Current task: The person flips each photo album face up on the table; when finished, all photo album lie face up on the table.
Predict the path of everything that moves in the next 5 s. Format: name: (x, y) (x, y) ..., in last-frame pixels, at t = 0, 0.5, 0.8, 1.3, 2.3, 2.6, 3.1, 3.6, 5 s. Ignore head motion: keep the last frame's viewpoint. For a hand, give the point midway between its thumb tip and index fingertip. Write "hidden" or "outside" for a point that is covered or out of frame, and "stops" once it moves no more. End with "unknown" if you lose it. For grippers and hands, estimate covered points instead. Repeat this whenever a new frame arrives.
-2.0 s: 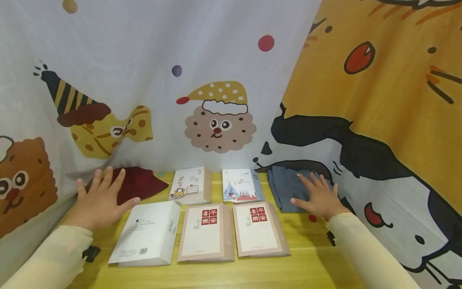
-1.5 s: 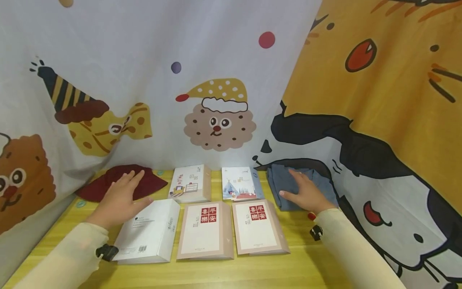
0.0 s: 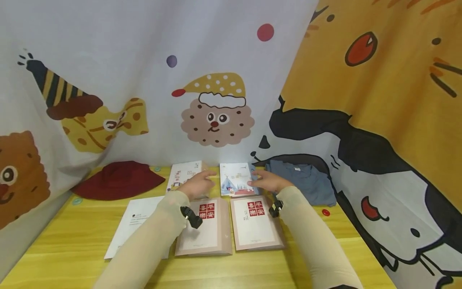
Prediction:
small album with blue illustration: (238, 180) (237, 179) (237, 178) (237, 178) (237, 177) (236, 178) (237, 175) (236, 173) (241, 168)
left hand: (217, 177) (224, 179) (224, 180) (224, 181) (226, 181) (225, 181) (229, 181) (228, 174) (227, 171)
right hand: (251, 178) (252, 178) (251, 178) (250, 178) (249, 178) (248, 178) (249, 179) (247, 180) (247, 166)

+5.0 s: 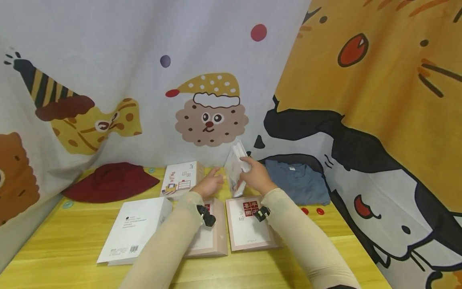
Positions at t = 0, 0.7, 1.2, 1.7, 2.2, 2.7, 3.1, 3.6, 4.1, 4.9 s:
small album with blue illustration: (236, 169) (234, 180) stops
small album with red and yellow cartoon: (181, 179) (181, 179) (181, 179) (183, 181) (181, 179) (182, 179) (183, 179) (182, 179) (181, 175) (187, 170)
left hand: (222, 171) (220, 176) (210, 172) (178, 168) (165, 175) (163, 184) (165, 185) (166, 183) (172, 177) (175, 159)
right hand: (243, 167) (248, 184) (242, 179) (216, 174) (195, 179) (192, 181) (192, 181) (191, 181) (191, 182) (184, 172)

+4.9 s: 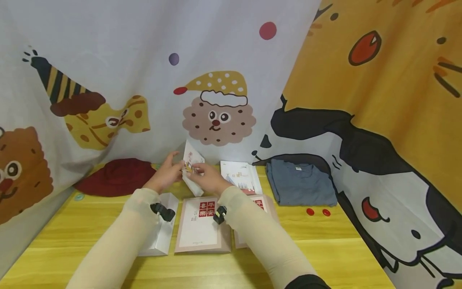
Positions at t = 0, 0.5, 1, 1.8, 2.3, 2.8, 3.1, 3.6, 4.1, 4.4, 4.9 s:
small album with red and yellow cartoon: (193, 167) (199, 172) (196, 175) (190, 177) stops
large white photo album: (148, 224) (148, 224) (148, 224) (148, 224) (148, 224) (148, 224) (148, 224) (142, 224) (143, 223) (143, 223) (142, 217)
left hand: (182, 156) (191, 164) (181, 177) (173, 175) (158, 175) (139, 190) (131, 199) (123, 214) (123, 218) (124, 219) (125, 210)
right hand: (191, 170) (202, 166) (205, 176) (199, 176) (194, 183) (176, 203) (168, 214) (159, 224) stops

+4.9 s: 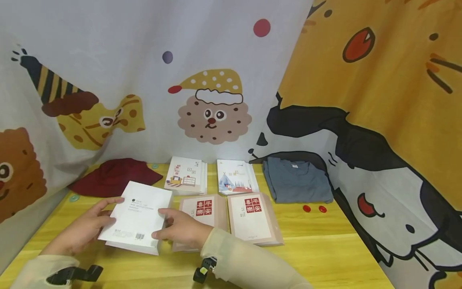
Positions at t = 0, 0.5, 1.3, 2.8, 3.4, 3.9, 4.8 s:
large white photo album: (137, 217) (147, 214) (156, 218) (143, 222) (138, 222) stops
left hand: (120, 210) (134, 201) (138, 212) (142, 201) (179, 214) (183, 216) (184, 217)
right hand: (154, 224) (160, 219) (165, 210) (186, 203) (211, 211) unknown

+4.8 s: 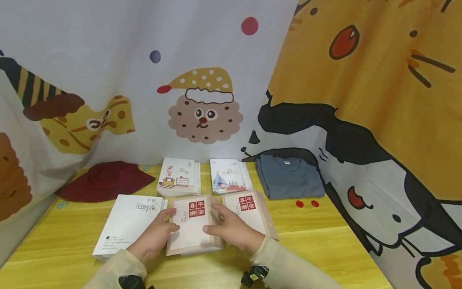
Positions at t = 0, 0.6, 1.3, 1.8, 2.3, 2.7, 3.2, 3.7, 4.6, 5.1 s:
left hand: (178, 219) (176, 213) (178, 198) (185, 208) (180, 216) (178, 211) (178, 204) (207, 211) (230, 215) (233, 216)
right hand: (208, 216) (203, 219) (196, 215) (209, 211) (213, 219) (208, 215) (215, 210) (245, 200) (260, 209) (259, 210)

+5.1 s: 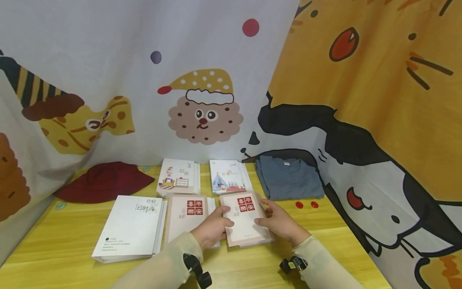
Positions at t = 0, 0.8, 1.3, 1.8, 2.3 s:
pink album with red characters: (245, 218) (245, 218) (243, 214) (248, 209) (257, 212)
left hand: (234, 217) (236, 218) (235, 207) (239, 199) (246, 217)
right hand: (259, 211) (257, 214) (253, 214) (254, 201) (263, 201)

